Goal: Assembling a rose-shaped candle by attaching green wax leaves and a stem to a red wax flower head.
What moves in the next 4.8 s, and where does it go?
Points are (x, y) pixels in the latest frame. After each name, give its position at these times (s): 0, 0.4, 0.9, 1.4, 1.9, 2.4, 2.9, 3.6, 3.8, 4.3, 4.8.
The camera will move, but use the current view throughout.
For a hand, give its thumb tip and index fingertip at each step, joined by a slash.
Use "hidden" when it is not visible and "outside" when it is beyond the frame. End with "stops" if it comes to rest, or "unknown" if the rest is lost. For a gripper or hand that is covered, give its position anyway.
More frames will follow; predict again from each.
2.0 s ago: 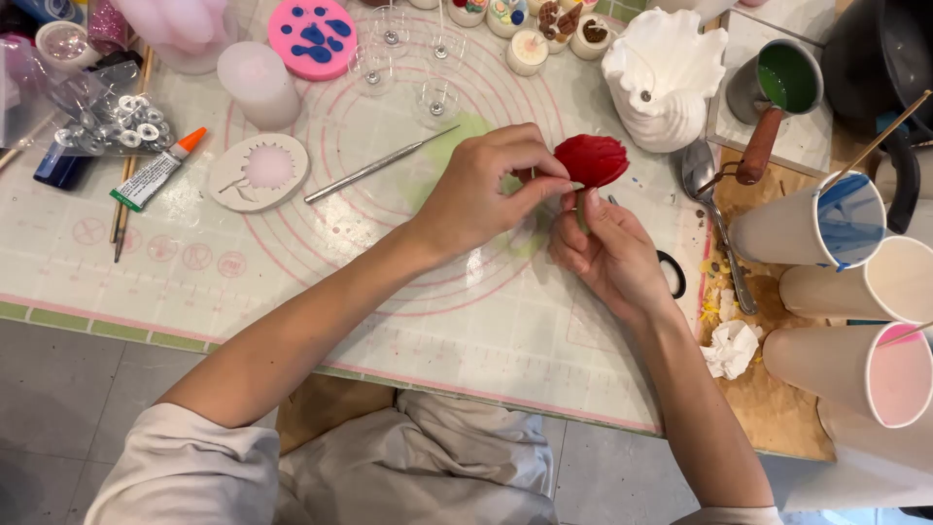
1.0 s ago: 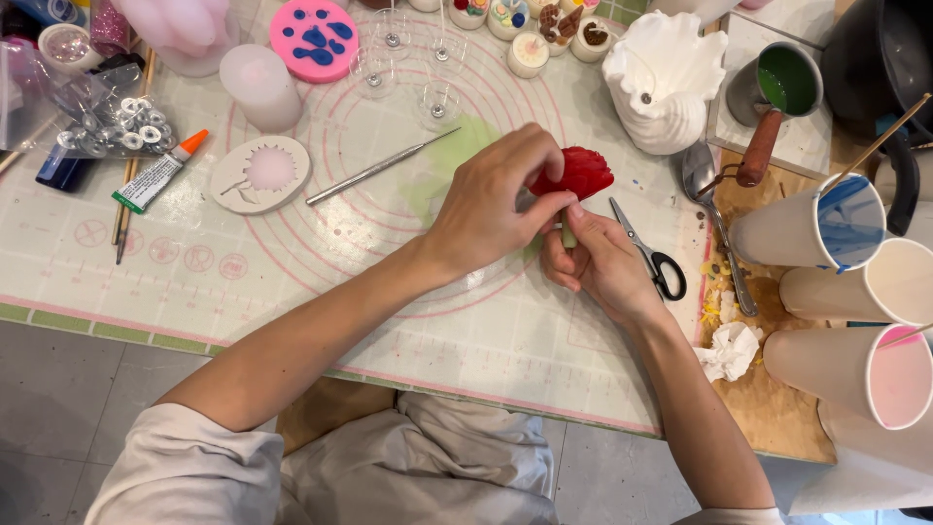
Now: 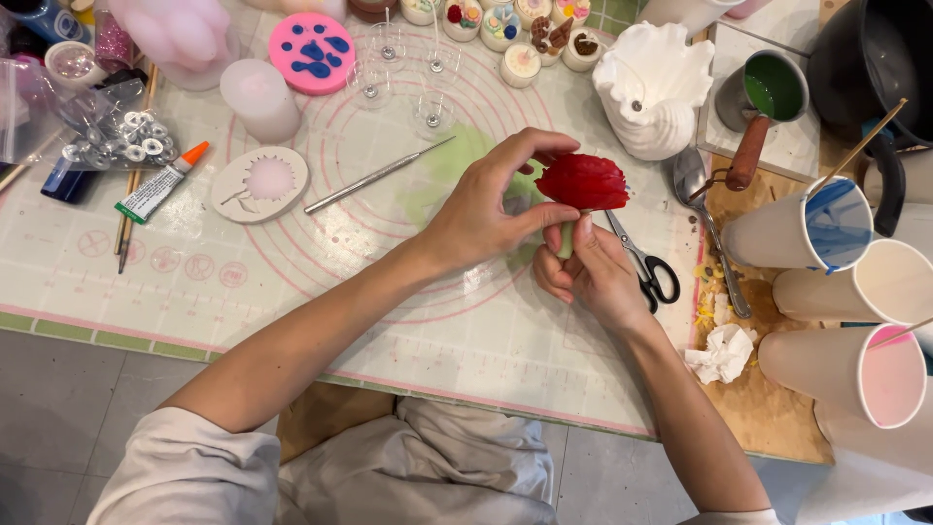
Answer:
red wax rose candle with green stem: (583, 184) (585, 184) (589, 181) (588, 180) (586, 182) (582, 180) (671, 146) (633, 153) (636, 156) stops
metal needle tool: (375, 176) (375, 176) (375, 176) (375, 176) (375, 176) (375, 176) (375, 176) (470, 218) (494, 228) stops
left hand: (574, 221)/(572, 147) (572, 221)/(568, 155) (573, 222)/(567, 154) (572, 218)/(568, 149) (567, 217)/(571, 152) (563, 204)/(566, 154) (510, 167)/(513, 150) (383, 186)/(382, 170) (462, 224)/(458, 216) stops
right hand: (588, 215)/(553, 248) (594, 214)/(561, 251) (606, 209)/(564, 223) (603, 214)/(564, 233) (597, 214)/(558, 230) (584, 215)/(552, 233) (660, 179)/(632, 195) (625, 183)/(589, 185) (627, 185)/(589, 185) (629, 183)/(589, 186) (636, 181)/(592, 180)

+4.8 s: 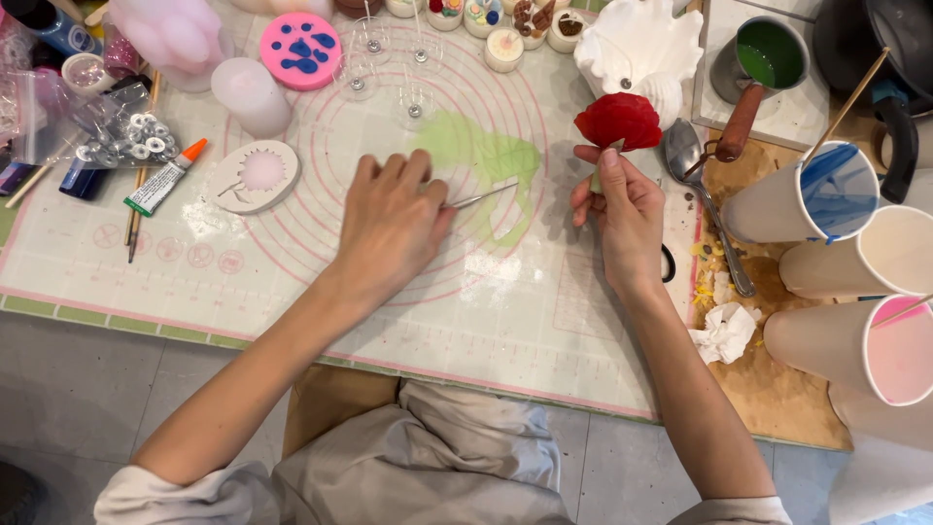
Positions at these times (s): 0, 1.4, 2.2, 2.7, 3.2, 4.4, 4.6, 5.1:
red wax rose candle with green stem: (618, 124) (619, 126) (620, 125) (621, 125) (627, 127) (663, 131) (661, 129) (655, 130)
metal needle tool: (459, 204) hidden hidden hidden hidden (370, 224) stops
left hand: (444, 210)/(436, 203) (506, 190)/(511, 186) (525, 197)/(523, 172) (525, 201)/(530, 174) (514, 202)/(506, 187) (557, 152)/(550, 159) (562, 169)/(560, 164) (558, 163)/(560, 169)
right hand: (613, 153)/(575, 156) (615, 157)/(576, 153) (617, 156)/(578, 152) (616, 156)/(577, 152) (607, 159)/(584, 152) (583, 171)/(618, 174) stops

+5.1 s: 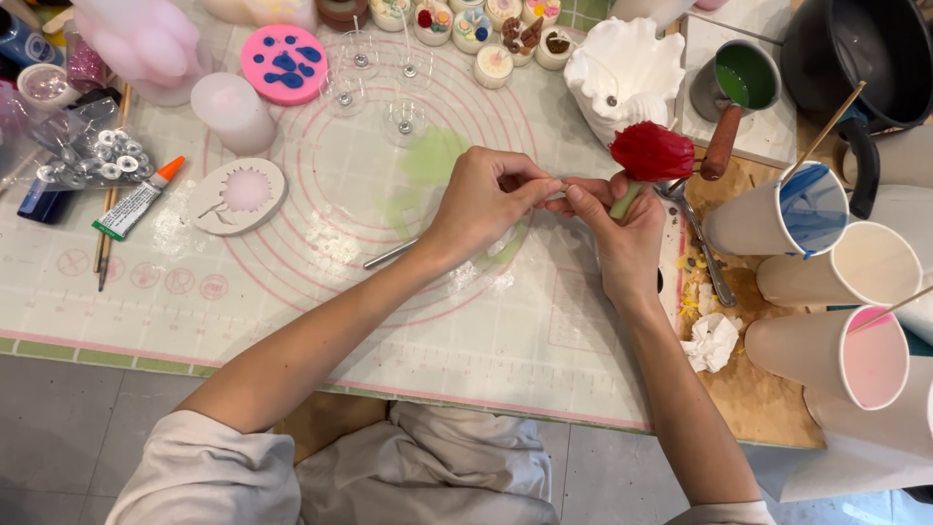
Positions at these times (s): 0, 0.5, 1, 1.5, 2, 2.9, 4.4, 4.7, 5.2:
red wax rose candle with green stem: (650, 155) (667, 161) (665, 159) (674, 157) (653, 157) (589, 150) (588, 150) (591, 153) (591, 160)
small green wax leaf: (558, 194) (562, 194) (566, 194) (566, 186) (560, 199) (568, 176) hidden hidden hidden
left hand: (556, 184)/(557, 189) (556, 187)/(560, 198) (559, 190)/(560, 196) (553, 183)/(556, 185) (549, 199)/(553, 190) (559, 177)/(562, 172) (577, 183)/(536, 141) (580, 188)/(537, 157) (580, 198)/(565, 130)
right hand: (576, 191)/(608, 195) (578, 197)/(611, 201) (579, 198)/(614, 198) (587, 194)/(621, 194) (574, 198)/(606, 198) (593, 189)/(567, 204) (596, 195)/(567, 218) (615, 187)/(582, 221) (619, 200)/(577, 228)

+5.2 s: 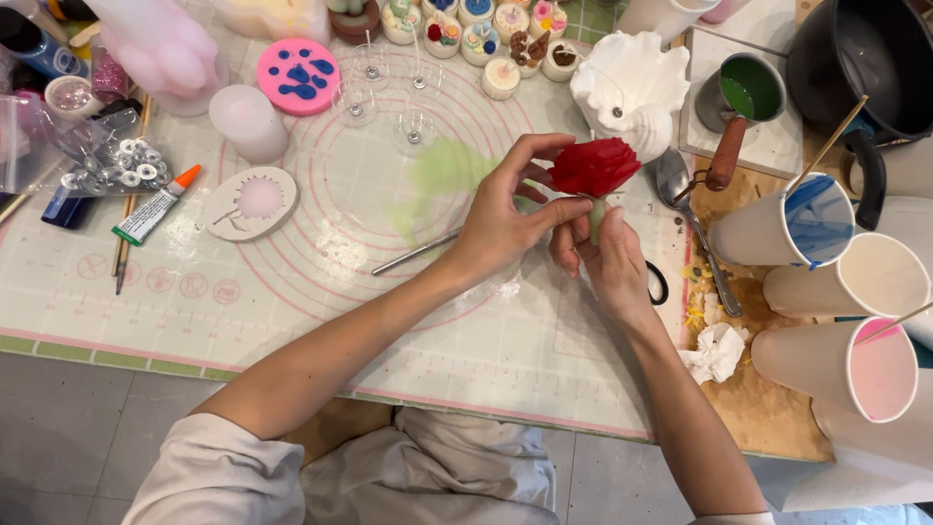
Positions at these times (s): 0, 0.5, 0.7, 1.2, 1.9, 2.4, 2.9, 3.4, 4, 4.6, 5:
red wax rose candle with green stem: (595, 169) (600, 171) (600, 173) (596, 167) (611, 170) (617, 160) (606, 164) (635, 167) (618, 203) (675, 183) (651, 177)
metal needle tool: (417, 252) (417, 252) (417, 252) (417, 252) (417, 252) (417, 252) (417, 252) (417, 252) (417, 252) (417, 252) (470, 262)
left hand: (584, 207)/(569, 140) (582, 209)/(569, 144) (581, 209)/(573, 152) (580, 203)/(586, 127) (587, 199)/(593, 140) (564, 182)/(572, 145) (574, 198)/(579, 181) (584, 216)/(582, 197) (592, 261)/(586, 279) (477, 215)/(473, 208) (457, 263)/(444, 250)
right hand: (622, 209)/(580, 237) (619, 210)/(577, 238) (606, 208)/(579, 240) (605, 204)/(557, 220) (616, 202)/(588, 225) (623, 201)/(580, 187) (608, 200)/(574, 198) (631, 211)/(608, 188) (619, 245)/(593, 266) (642, 207)/(645, 206) (633, 204)/(613, 193)

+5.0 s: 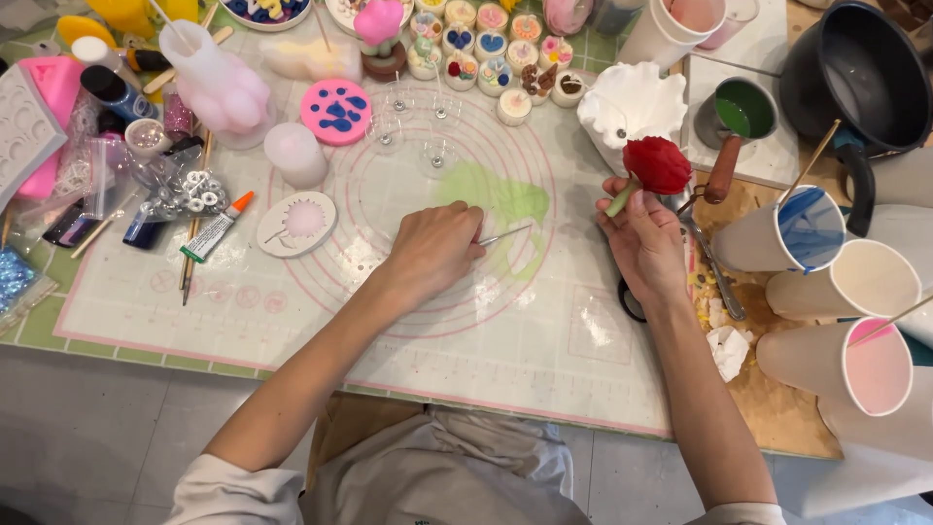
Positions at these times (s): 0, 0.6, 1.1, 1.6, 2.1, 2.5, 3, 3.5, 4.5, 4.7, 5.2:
red wax rose candle with green stem: (655, 168) (633, 166) (631, 165) (628, 164) (627, 165) (623, 158) (634, 165) (655, 190) (651, 185) (636, 182) (592, 176)
metal needle tool: (488, 241) (488, 249) (488, 251) (491, 262) (468, 265) stops
small green wax leaf: hidden hidden hidden hidden hidden hidden hidden hidden (573, 207) (549, 175) (555, 176)
left hand: (478, 252)/(466, 241) (480, 267)/(479, 255) (488, 264)/(492, 252) (494, 253)/(501, 234) (461, 196)/(451, 186) (509, 191)/(502, 188) (566, 169)/(575, 171) (571, 201)/(576, 204) (565, 204)/(568, 205) (545, 178)/(550, 182) (541, 184)/(561, 173)
right hand: (640, 193)/(620, 185) (622, 192)/(599, 187) (618, 190)/(595, 188) (618, 190)/(594, 187) (616, 191)/(597, 192) (627, 187)/(599, 188) (621, 192)/(600, 194) (579, 213)/(609, 213) (588, 210)/(607, 214) (606, 202)/(580, 214) (590, 203)/(562, 208)

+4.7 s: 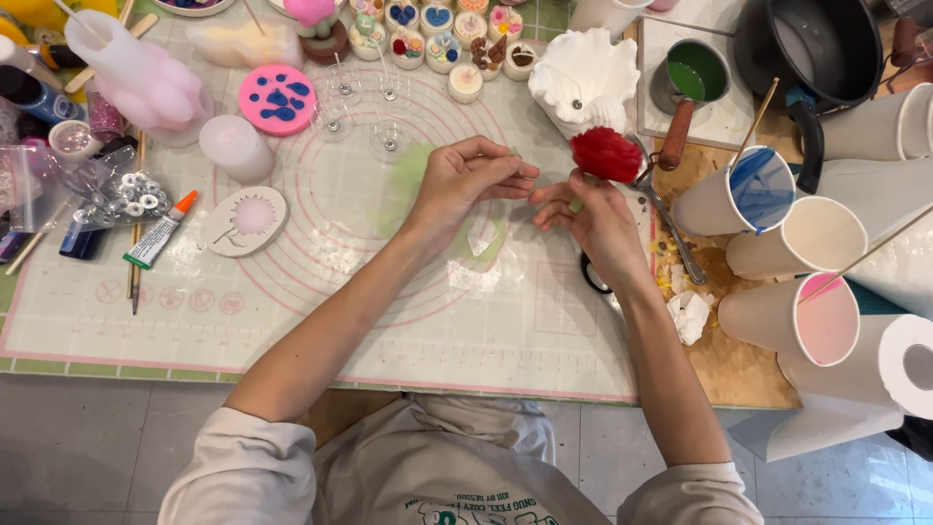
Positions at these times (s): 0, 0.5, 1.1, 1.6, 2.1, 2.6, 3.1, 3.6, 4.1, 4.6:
red wax rose candle with green stem: (605, 155) (559, 152) (535, 160) (536, 164) (538, 160) stops
small green wax leaf: (515, 155) (520, 155) (531, 185) hidden hidden hidden hidden hidden hidden hidden
left hand: (511, 158)/(516, 161) (506, 165)/(527, 151) (519, 187)/(507, 177) (521, 196)/(511, 188) (521, 190)/(512, 190) (531, 186)/(515, 190) (540, 171)/(513, 125) (524, 177)/(531, 160) (527, 183)/(529, 162) (527, 182)/(521, 164)
right hand: (576, 178)/(551, 192) (559, 180)/(532, 186) (541, 191)/(514, 205) (536, 198)/(526, 213) (537, 195)/(529, 206) (538, 193)/(532, 200) (550, 183)/(535, 211) (554, 180)/(543, 214) (550, 184)/(535, 212) (545, 185)/(533, 213)

